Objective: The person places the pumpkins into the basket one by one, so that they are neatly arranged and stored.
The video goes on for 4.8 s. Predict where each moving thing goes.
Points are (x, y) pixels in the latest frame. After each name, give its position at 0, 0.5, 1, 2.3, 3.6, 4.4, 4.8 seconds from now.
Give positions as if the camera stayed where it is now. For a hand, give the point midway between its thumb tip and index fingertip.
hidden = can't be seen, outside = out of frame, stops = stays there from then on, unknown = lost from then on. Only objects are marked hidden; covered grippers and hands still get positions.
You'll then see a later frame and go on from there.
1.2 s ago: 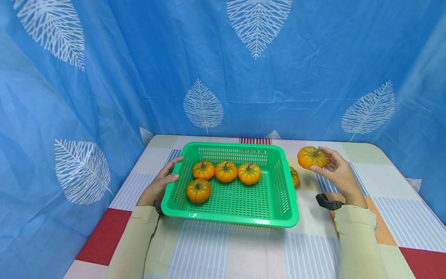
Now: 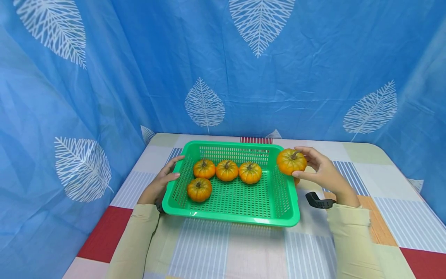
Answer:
small orange pumpkin: (291, 162) (283, 165) (281, 170) (253, 179) (232, 188) (228, 193) (225, 192)
right hand: (296, 161) (288, 163) (284, 168) (254, 177) (232, 187) (229, 192) (226, 190)

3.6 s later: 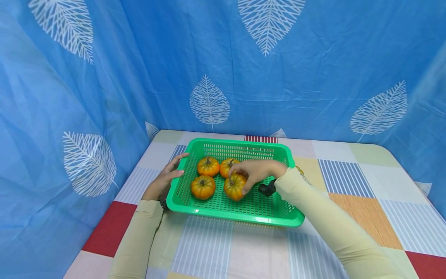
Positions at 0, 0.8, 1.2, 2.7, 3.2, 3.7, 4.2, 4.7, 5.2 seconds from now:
right hand: (236, 186) (233, 190) (230, 189) (250, 168) (268, 157) (288, 151) (298, 155) (303, 155) (299, 166)

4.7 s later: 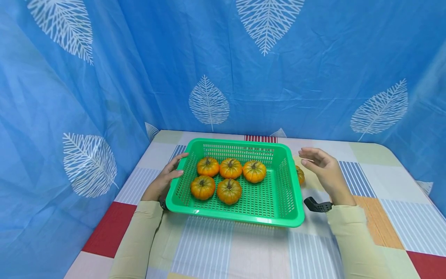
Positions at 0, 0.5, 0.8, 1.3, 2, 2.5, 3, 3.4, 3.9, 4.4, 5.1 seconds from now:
small orange pumpkin: (300, 176) (300, 176) (300, 176) (300, 175) (300, 174) (300, 170) (306, 163) (309, 158) (306, 155) (293, 162) (280, 173)
right hand: (302, 155) (299, 166) (298, 170) (299, 174) (300, 174) (305, 168) (315, 161) (316, 157) (315, 154) (301, 161) (285, 174)

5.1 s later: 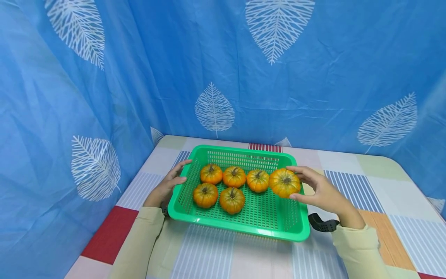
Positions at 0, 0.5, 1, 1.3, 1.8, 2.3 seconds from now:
small orange pumpkin: (285, 183) (278, 189) (272, 196) (269, 201) (266, 206) (261, 209)
right hand: (290, 183) (282, 189) (275, 196) (270, 201) (268, 206) (265, 208)

